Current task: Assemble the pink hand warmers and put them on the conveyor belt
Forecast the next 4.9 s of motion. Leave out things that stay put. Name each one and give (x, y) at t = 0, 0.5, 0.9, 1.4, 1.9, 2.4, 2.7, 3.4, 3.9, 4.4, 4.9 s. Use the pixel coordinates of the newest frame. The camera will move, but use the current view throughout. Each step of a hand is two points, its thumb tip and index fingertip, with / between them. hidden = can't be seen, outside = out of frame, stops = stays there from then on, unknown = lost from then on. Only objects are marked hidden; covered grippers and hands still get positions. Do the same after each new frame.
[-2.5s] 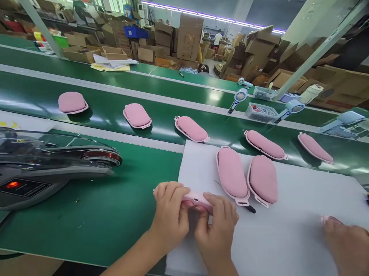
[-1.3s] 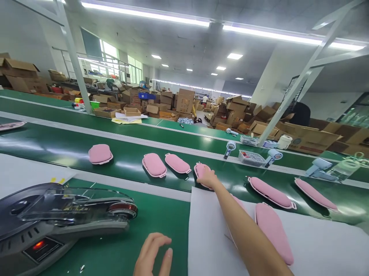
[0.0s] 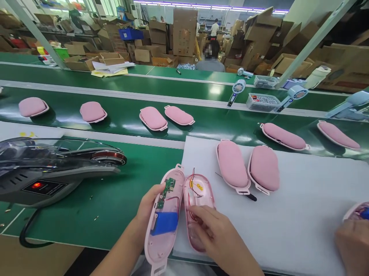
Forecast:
pink hand warmer: (176, 216) (175, 214) (172, 213) (164, 219) (158, 229) (164, 230) (183, 223) (169, 228) (170, 231) (180, 233) (186, 225)
left hand: (170, 186)/(178, 193) (165, 186)/(177, 192) (165, 188)/(176, 193) (168, 193)/(182, 196) (168, 201)/(185, 179) (177, 203)/(189, 184) (177, 201)/(189, 179) (175, 211)/(187, 181) (177, 219)/(188, 183) (184, 215)/(186, 182) (176, 202)/(172, 179)
right hand: (196, 223)/(185, 214) (198, 225)/(186, 205) (202, 222)/(193, 204) (187, 198)/(182, 199) (181, 202)/(180, 214) (183, 206)/(184, 220) (200, 172)/(200, 174) (186, 210)/(190, 224) (187, 211)/(188, 223) (183, 209)/(190, 223) (245, 203)/(246, 206)

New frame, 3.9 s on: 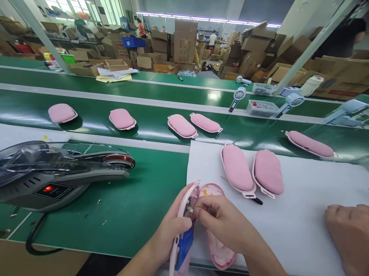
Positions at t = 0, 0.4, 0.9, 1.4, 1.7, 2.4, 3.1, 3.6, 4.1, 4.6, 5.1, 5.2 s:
pink hand warmer: (193, 228) (196, 229) (194, 225) (193, 236) (190, 235) (189, 234) (186, 235) (187, 234) (190, 233) (192, 236) stops
black-handled screwdriver: (255, 199) (255, 199) (252, 202) (241, 247) (205, 230) (202, 229) (195, 237) (199, 236) (231, 195) (239, 192) stops
left hand: (192, 220)/(197, 185) (197, 216)/(195, 184) (187, 204)/(180, 182) (183, 220)/(178, 182) (181, 219)/(180, 185) (179, 218)/(182, 190) (181, 219)/(184, 194) (177, 222)/(185, 194) (178, 221)/(184, 192) (188, 211)/(186, 192) stops
right hand: (198, 213)/(201, 224) (195, 211)/(203, 225) (252, 206)/(253, 209) (249, 257)/(257, 255) (202, 234)/(199, 236) (197, 236)/(196, 233) (190, 230)/(183, 228) (191, 234)/(186, 232) (230, 216)/(229, 202) (229, 223)/(225, 217) (236, 198)/(244, 192) (237, 197)/(246, 191)

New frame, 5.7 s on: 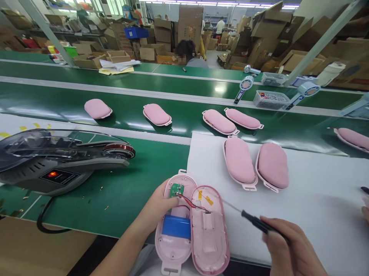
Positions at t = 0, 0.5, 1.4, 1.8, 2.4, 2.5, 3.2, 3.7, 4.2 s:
black-handled screwdriver: (225, 196) (207, 217) (206, 212) (208, 209) (210, 209) (210, 209) (209, 216) (205, 218) (205, 221)

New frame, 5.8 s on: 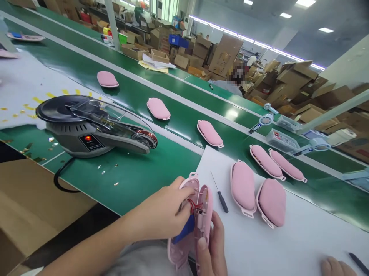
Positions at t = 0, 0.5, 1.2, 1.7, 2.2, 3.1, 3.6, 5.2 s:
pink hand warmer: (193, 222) (192, 226) (191, 220) (206, 219) (224, 218) (226, 204) (226, 205) (235, 132)
pink hand warmer: (210, 133) (210, 133) (210, 133) (210, 133) (210, 133) (210, 133) (210, 133) (233, 138)
left hand: (189, 204)/(198, 206) (191, 211)/(199, 178) (207, 229)/(197, 179) unknown
right hand: (206, 234)/(209, 209) (207, 238)/(208, 207) (193, 236)/(198, 205) unknown

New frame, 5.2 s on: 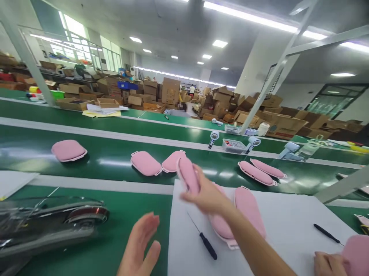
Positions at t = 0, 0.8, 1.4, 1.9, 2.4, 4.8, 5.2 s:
pink hand warmer: (188, 176) outside outside outside outside outside outside
left hand: (152, 235)/(151, 216) (165, 251)/(174, 223) (168, 256)/(179, 231) (167, 253)/(178, 232) (167, 259)/(174, 227) outside/(174, 237) outside/(174, 237)
right hand: (179, 196)/(191, 166) outside/(177, 272) outside outside outside outside outside

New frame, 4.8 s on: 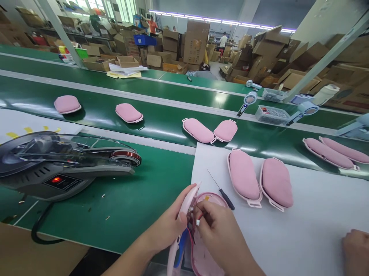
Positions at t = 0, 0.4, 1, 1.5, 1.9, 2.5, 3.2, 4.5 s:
pink hand warmer: (190, 232) (190, 228) (192, 231) (192, 236) (191, 239) (192, 239) (185, 222) (187, 219)
left hand: (180, 214)/(195, 186) (182, 216)/(195, 185) (182, 198)/(197, 185) (178, 202)/(196, 184) (178, 211)/(197, 184) (185, 209)/(196, 185) (182, 204)/(170, 175) (175, 209)/(170, 177)
right hand: (201, 220)/(198, 225) (197, 220)/(196, 227) (200, 206)/(194, 201) (195, 212)/(196, 224) (202, 218)/(203, 229) (198, 213)/(200, 229) (205, 226)/(210, 201) (225, 203)/(225, 201)

